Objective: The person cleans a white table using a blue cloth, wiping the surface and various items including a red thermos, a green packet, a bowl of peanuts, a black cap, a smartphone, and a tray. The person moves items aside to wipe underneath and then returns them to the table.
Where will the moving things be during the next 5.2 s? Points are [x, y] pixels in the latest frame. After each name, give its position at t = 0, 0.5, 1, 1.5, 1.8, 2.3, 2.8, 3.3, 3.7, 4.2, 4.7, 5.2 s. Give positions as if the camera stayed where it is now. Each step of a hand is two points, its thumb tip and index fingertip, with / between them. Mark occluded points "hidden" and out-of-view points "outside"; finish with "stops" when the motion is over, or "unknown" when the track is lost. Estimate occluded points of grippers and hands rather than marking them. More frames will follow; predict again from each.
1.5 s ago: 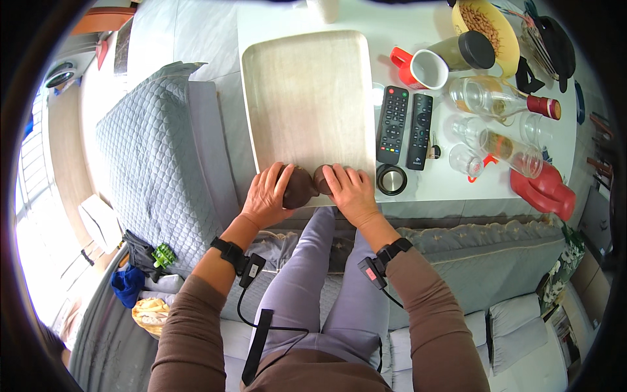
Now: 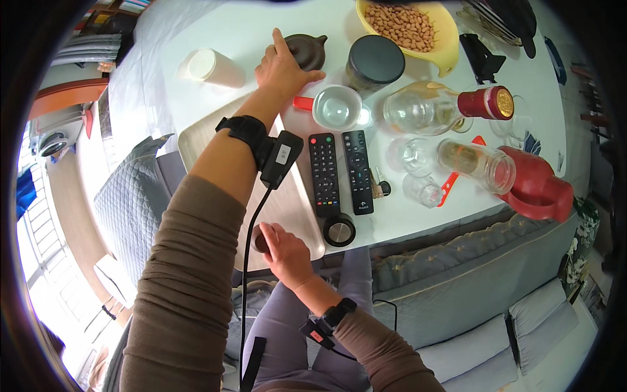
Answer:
small brown clay cup: [262, 239] [374, 206] [382, 194] [378, 172] [379, 175] stops
small brown clay cup: hidden [383, 225] hidden hidden hidden [386, 203] stops
beige rectangular tray: [263, 191] [263, 191] [263, 191] [263, 191] [263, 191] [263, 191] [263, 191] [263, 191] [263, 191] [248, 188] [233, 249] [210, 310]
blue striped cloth: [530, 144] [530, 144] [530, 144] [530, 144] [530, 144] [530, 144] [527, 152] [488, 263] [292, 229] [293, 182] [281, 212] [232, 236]
left hand: [319, 72]/[274, 30] [314, 194]/[331, 194] [360, 200]/[377, 208] [352, 187]/[371, 189] [347, 188]/[366, 190] [345, 202]/[361, 205] [312, 204]/[326, 204] [221, 236]/[223, 230] [244, 239]/[233, 229] [237, 226]/[222, 210] [227, 276]/[218, 250] [229, 323]/[207, 293]
right hand: [267, 251]/[264, 225] [359, 223]/[392, 199] [376, 206]/[400, 185] [370, 187]/[396, 159] [366, 196]/[394, 169] [508, 225]/[512, 218] [511, 180]/[515, 169] [501, 259]/[497, 251] [311, 210]/[321, 202] [299, 179]/[309, 157] [284, 219]/[279, 203] [225, 272]/[231, 254]

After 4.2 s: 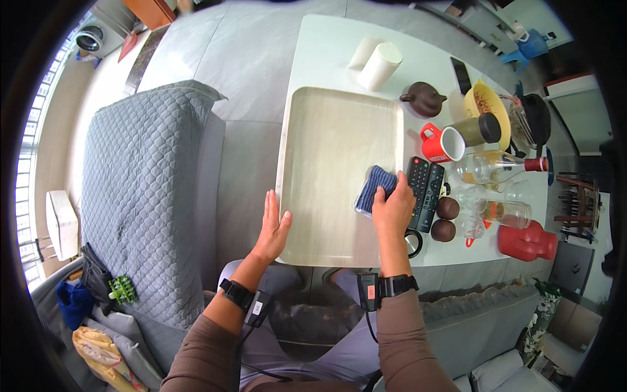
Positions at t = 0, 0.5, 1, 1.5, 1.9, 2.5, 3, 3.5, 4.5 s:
beige rectangular tray: [340, 174] [305, 226] [276, 284] [307, 321] [286, 328] [268, 318] [301, 317] [346, 338] [331, 365]
blue striped cloth: [375, 190] [359, 213] [343, 206] [306, 156] [233, 305] [289, 345] [365, 299] [490, 251] [426, 239]
left hand: [289, 213]/[272, 191] [262, 262]/[256, 229] [246, 324]/[240, 271] [256, 347]/[257, 293] [243, 349]/[239, 291] [241, 341]/[225, 293] [255, 345]/[251, 301] [268, 351]/[289, 312] [264, 371]/[287, 330]
right hand: [382, 189]/[402, 173] [371, 215]/[382, 195] [303, 244]/[350, 217] [278, 241]/[296, 204] [261, 330]/[232, 323] [297, 352]/[298, 348] [369, 308]/[376, 308] [483, 273]/[482, 266] [431, 253]/[448, 255]

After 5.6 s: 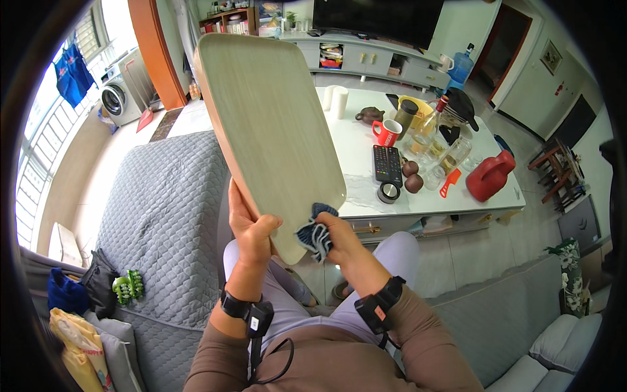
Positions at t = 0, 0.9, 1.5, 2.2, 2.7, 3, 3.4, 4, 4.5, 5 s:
beige rectangular tray: [272, 142] [320, 156] [339, 209] [314, 201] [306, 197] [325, 205] [341, 217] [328, 221] [310, 207] [300, 205]
blue striped cloth: [317, 231] [412, 187] [416, 148] [368, 233] [412, 224] [411, 172] [353, 136] [293, 266] [350, 265] [368, 144]
left hand: [272, 218]/[247, 166] [250, 204]/[237, 187] [285, 259]/[287, 226] [265, 246]/[272, 207] [259, 237]/[264, 201] [275, 245]/[283, 209] [293, 256]/[302, 217] [284, 226]/[293, 211] [269, 224]/[272, 202] [254, 233]/[255, 209]
right hand: [317, 218]/[314, 218] [412, 188]/[411, 150] [415, 148]/[407, 120] [366, 232]/[361, 225] [404, 223]/[405, 211] [414, 169]/[415, 158] [352, 152]/[358, 139] [311, 271]/[292, 271] [359, 276]/[353, 276] [377, 164]/[367, 146]

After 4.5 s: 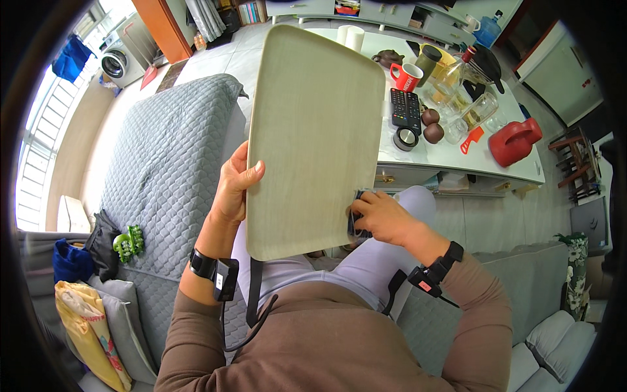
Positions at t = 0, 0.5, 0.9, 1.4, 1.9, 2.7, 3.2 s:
beige rectangular tray: [313, 145] [302, 142] [301, 146] [281, 131] [297, 131] [238, 162] [232, 153]
blue striped cloth: [359, 215] [385, 80] [354, 160] [292, 229] [349, 205] [394, 143] [362, 108]
left hand: [264, 163]/[270, 139] [246, 173]/[251, 147] [249, 188]/[253, 150] [239, 173]/[237, 140] [241, 177]/[242, 140] [193, 197]/[198, 174] [191, 183]/[195, 167]
right hand: [368, 228]/[361, 227] [395, 102]/[383, 81] [363, 178]/[356, 154] [302, 236]/[294, 218] [355, 219]/[343, 208] [386, 156]/[396, 140] [346, 118]/[365, 106]

